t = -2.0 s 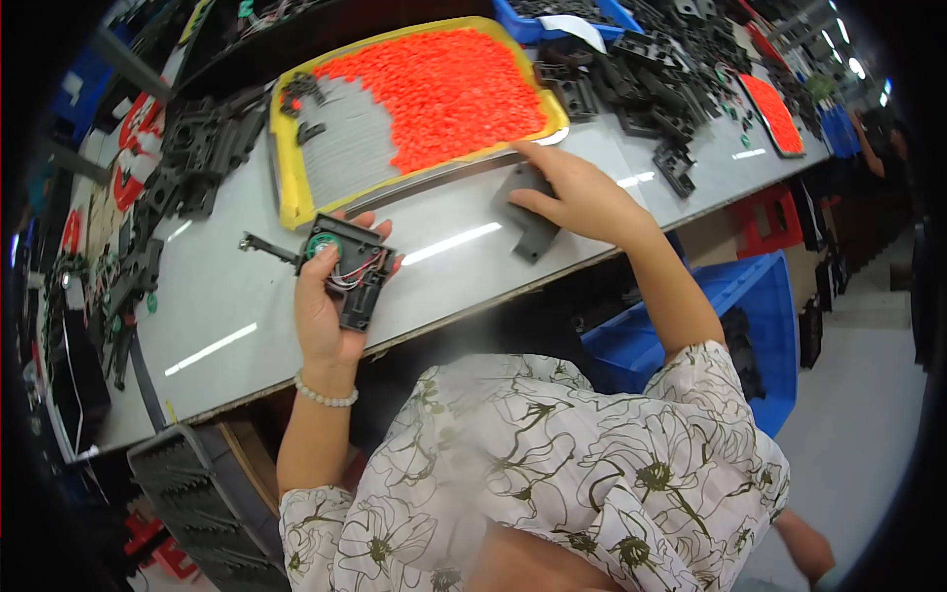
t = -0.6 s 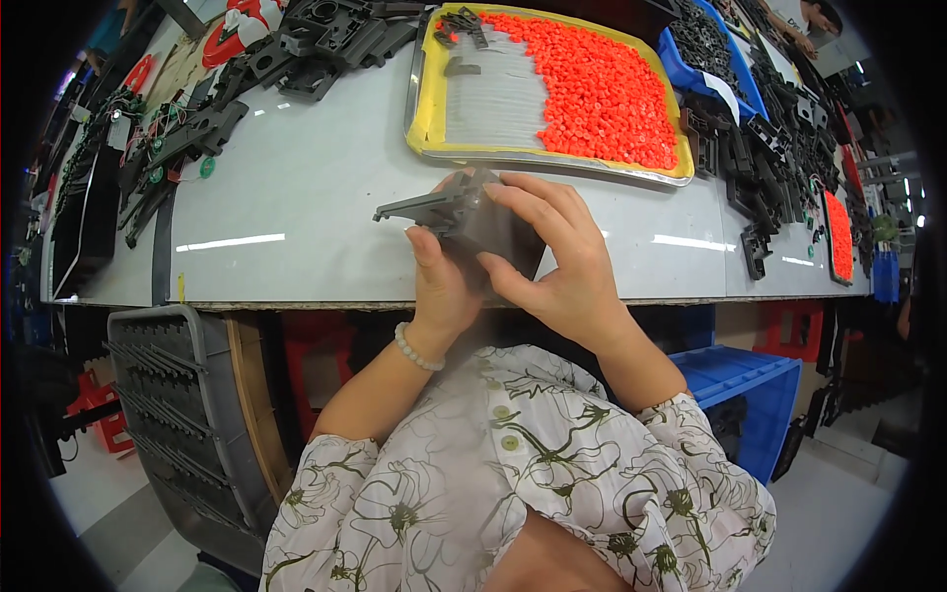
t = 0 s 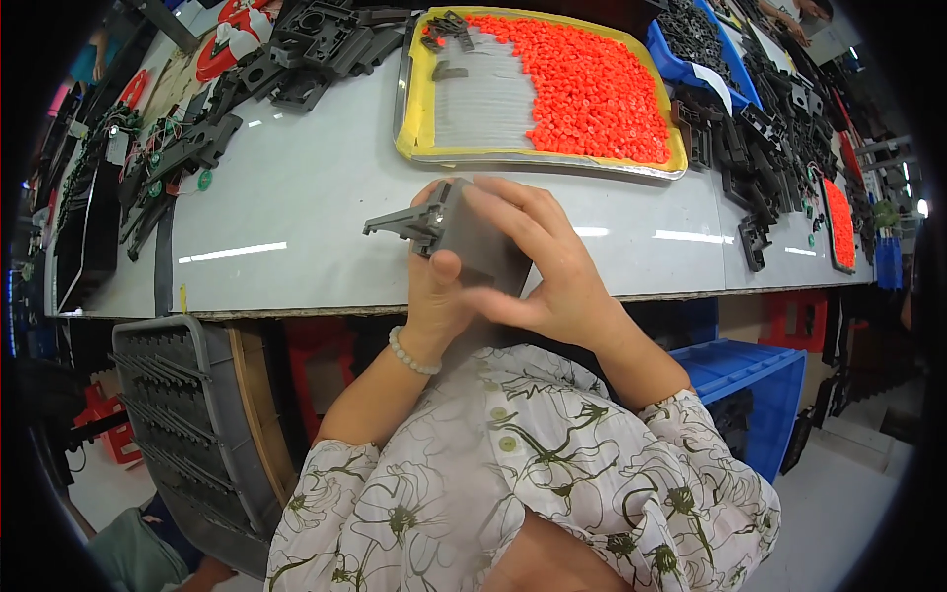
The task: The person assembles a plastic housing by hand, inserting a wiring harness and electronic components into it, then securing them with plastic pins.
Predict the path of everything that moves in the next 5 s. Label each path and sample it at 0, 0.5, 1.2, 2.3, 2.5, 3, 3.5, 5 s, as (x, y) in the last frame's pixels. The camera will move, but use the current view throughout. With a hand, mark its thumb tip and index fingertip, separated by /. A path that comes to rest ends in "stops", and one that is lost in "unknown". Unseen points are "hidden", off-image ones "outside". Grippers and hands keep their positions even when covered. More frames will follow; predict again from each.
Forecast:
dark gray housing with wired arm: (438, 225) (429, 226) (406, 220) (436, 220) (440, 202) (435, 214) (135, 425) hidden
gray plastic cover plate: (482, 244) (478, 248) (458, 236) (442, 247) (447, 231) (462, 217) (133, 405) hidden
left hand: (437, 261)/(452, 180) (432, 275)/(443, 180) (385, 231)/(438, 189) (412, 241)/(422, 157) (419, 228)/(435, 156) (440, 251)/(431, 193) (152, 448)/(124, 409) (180, 529)/(176, 525)
right hand: (477, 295)/(480, 195) (493, 321)/(514, 199) (471, 317)/(503, 191) (479, 249)/(461, 205) (470, 257)/(472, 193) (467, 261)/(481, 177) (386, 324)/(356, 218) (455, 229)/(445, 175)

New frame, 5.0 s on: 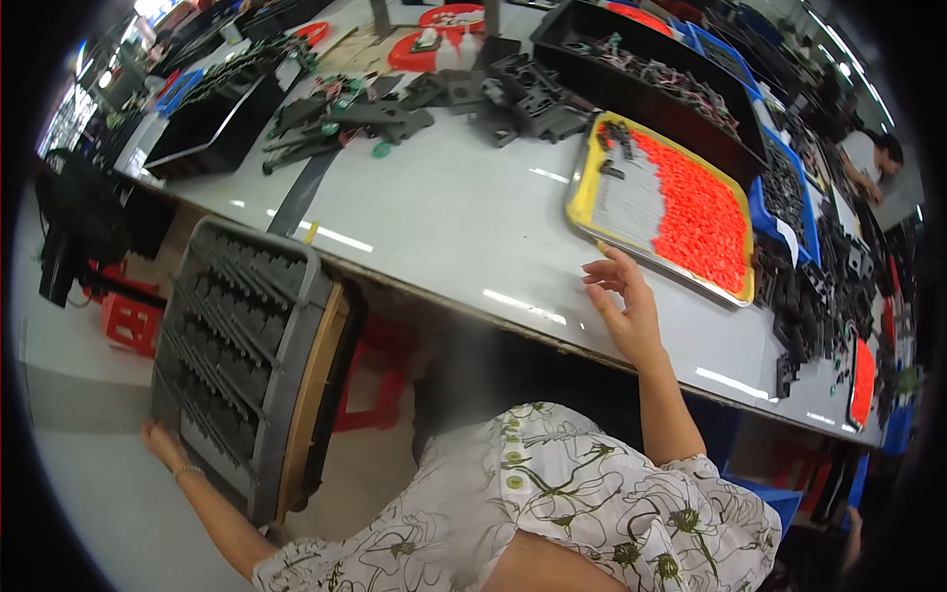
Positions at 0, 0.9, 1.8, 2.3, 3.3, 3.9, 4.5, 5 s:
gray housing shell with round hole: hidden (532, 90) (525, 224) (527, 234) (514, 191) (516, 172) (542, 178) (564, 173)
long gray bracket with wiring harness: hidden hidden hidden (721, 85) (696, 64) (773, 41) (797, 36) (801, 57)
left hand: (151, 417)/(148, 411) (513, 118)/(524, 105) (535, 235)/(505, 200) (534, 241)/(511, 208) (512, 188)/(502, 169) (519, 164)/(529, 153) (538, 169)/(558, 144) (560, 153)/(582, 142)
right hand: (592, 288)/(602, 246) (684, 308)/(687, 291) (718, 98)/(717, 95) (721, 92)/(724, 91) (696, 58)/(696, 52) (766, 36)/(763, 34) (825, 57)/(818, 57) (833, 48)/(833, 64)

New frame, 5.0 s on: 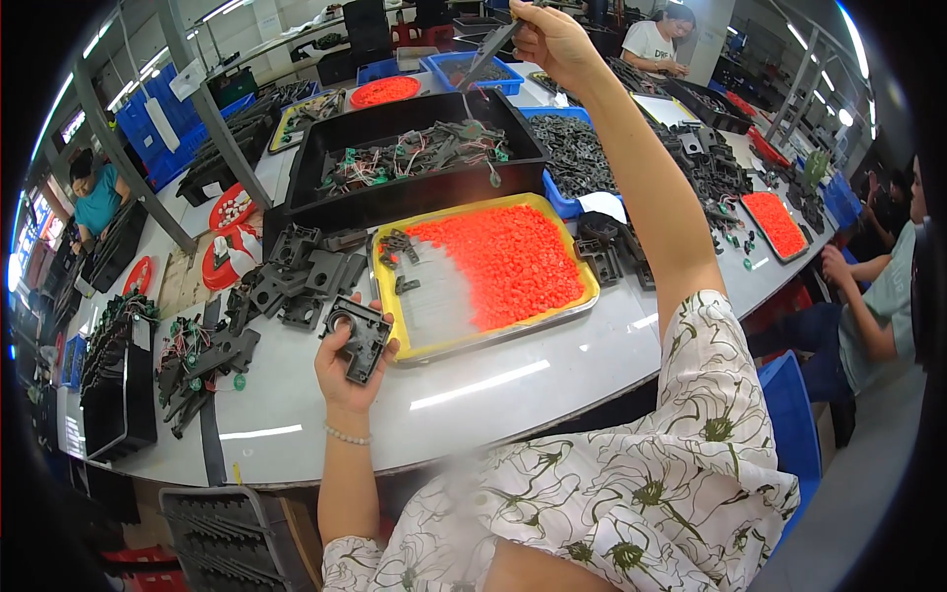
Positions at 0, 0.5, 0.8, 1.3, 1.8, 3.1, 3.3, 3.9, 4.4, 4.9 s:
gray housing shell with round hole: (357, 337) (363, 338) (420, 398) (428, 417) (418, 424) (443, 396) (438, 393) (410, 411) (417, 424) (420, 422)
long gray bracket with wiring harness: (493, 47) (493, 220) (478, 340) (458, 366) (484, 367) (433, 397) (431, 391) (363, 414) (391, 433) (392, 427)
small gray two-hole plate: (408, 286) (408, 286) (408, 286) (408, 286) (408, 286) (408, 286) (408, 286) (408, 286) (418, 286) (440, 312)
left hand: (341, 328)/(356, 297) (350, 331)/(369, 286) (411, 410)/(450, 371) (417, 410)/(456, 385) (390, 415)/(438, 380) (484, 410)/(439, 367) (477, 405)/(440, 365) (405, 420)/(419, 370) (430, 423)/(425, 391) (431, 419)/(428, 389)
right hand: (521, 4)/(529, 22) (486, 141)/(460, 143) (459, 298)/(433, 293) (484, 355)/(447, 343) (473, 382)/(451, 367) (471, 404)/(461, 389) (467, 400)/(455, 381) (453, 281)/(449, 270) (427, 287)/(431, 284) (486, 297)/(483, 292)

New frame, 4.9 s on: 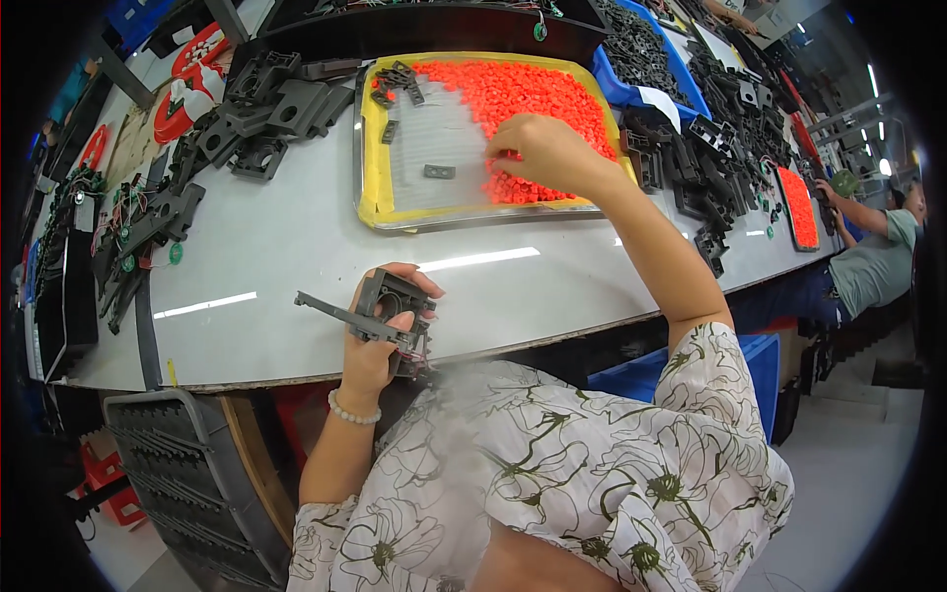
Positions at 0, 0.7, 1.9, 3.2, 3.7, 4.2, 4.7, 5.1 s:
long gray bracket with wiring harness: (355, 318) (361, 317) (360, 314) (363, 312) (364, 311) (334, 318) (350, 337) (375, 324)
small gray two-hole plate: (440, 172) (440, 172) (440, 172) (436, 167) (435, 170) (458, 201) (439, 307) (442, 302)
orange plastic pin: hidden hidden (437, 157) hidden (432, 170) (451, 202) hidden hidden
orange plastic pin: hidden hidden hidden hidden hidden (466, 201) (443, 306) (448, 303)
left hand: (410, 314)/(409, 270) (415, 313)/(414, 268) (414, 313)/(414, 267) (416, 313)/(414, 265) (417, 312)/(415, 264) (382, 308)/(392, 252) (387, 366)/(397, 244) (416, 365)/(418, 248)
right hand: (502, 162)/(498, 155) (504, 164)/(495, 156) (451, 161)/(446, 155) (451, 169)/(443, 158) (454, 173)/(439, 163) (480, 212)/(458, 198) (483, 311)/(456, 307) (484, 324)/(468, 309)

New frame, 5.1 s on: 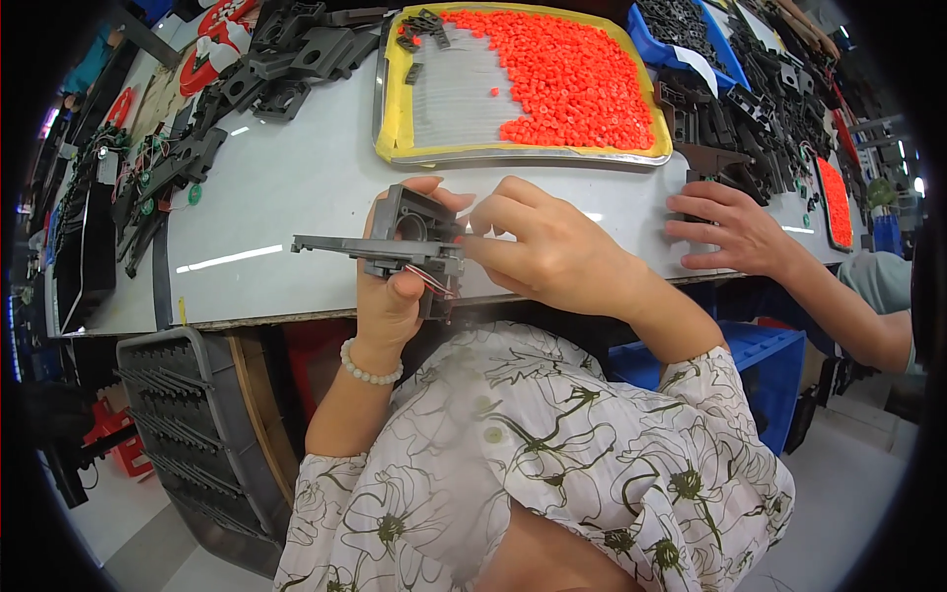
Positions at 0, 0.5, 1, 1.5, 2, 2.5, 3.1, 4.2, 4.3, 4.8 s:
long gray bracket with wiring harness: (374, 250) (405, 255) (358, 252) (336, 222) (337, 208) (340, 204) (326, 217) (341, 241) (344, 240) (340, 246)
orange plastic pin: hidden hidden hidden (467, 246) (447, 232) (440, 230) (445, 234) (450, 232) (454, 234) (455, 242)
left hand: (408, 291)/(430, 180) (425, 302)/(447, 180) (342, 282)/(417, 181) (315, 246)/(424, 173) (324, 239)/(408, 165) (339, 231)/(402, 166) (311, 244)/(407, 168) (337, 275)/(400, 168) (345, 272)/(406, 171) (332, 280)/(408, 175)
right hand: (496, 265)/(479, 247) (508, 264)/(487, 248) (482, 274)/(465, 246) (485, 344)/(482, 219) (509, 265)/(497, 251) (476, 323)/(472, 267) (505, 279)/(486, 258) (472, 284)/(462, 267) stops

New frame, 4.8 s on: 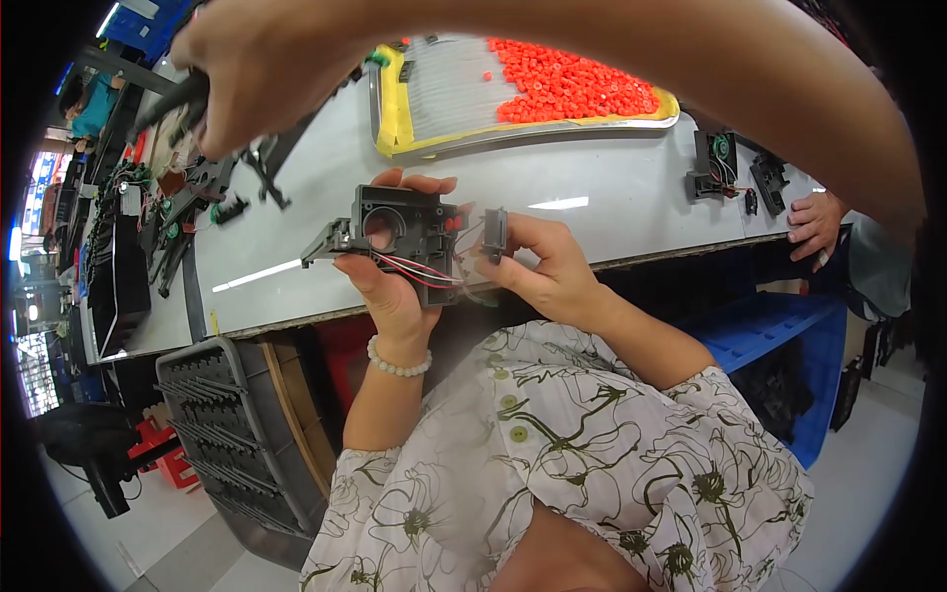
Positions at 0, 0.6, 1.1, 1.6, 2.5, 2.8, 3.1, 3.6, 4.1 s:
gray housing shell with round hole: (408, 240) (396, 255) (377, 263) (379, 263) (396, 255) (400, 252) (394, 251) stops
long gray bracket with wiring harness: (337, 241) (352, 257) (315, 273) (279, 250) (328, 261) (330, 258) (327, 256) (332, 263) (332, 273)
small gray two-hole plate: (453, 223) (437, 238) (425, 238) (423, 235) (433, 234) stops
orange plastic pin: (450, 225) (432, 241) (419, 241) (420, 238) (429, 236) stops
orange plastic pin: (457, 222) (442, 237) (429, 238) (427, 232) (438, 231) stops
left hand: (328, 272)/(402, 167) (347, 288)/(394, 188) (303, 305)/(371, 188) (280, 278)/(358, 195) (327, 288)/(373, 185) (330, 283)/(380, 182) (330, 281)/(376, 184) (417, 238)/(376, 187) (410, 248)/(376, 186)
right hand: (478, 263)/(472, 247) (475, 275)/(475, 234) (464, 240)/(469, 274) (453, 303)/(441, 250) (481, 239)/(466, 237) (477, 226)/(459, 240) (476, 247)/(465, 230) (490, 262)/(471, 227) (501, 246)/(484, 217)

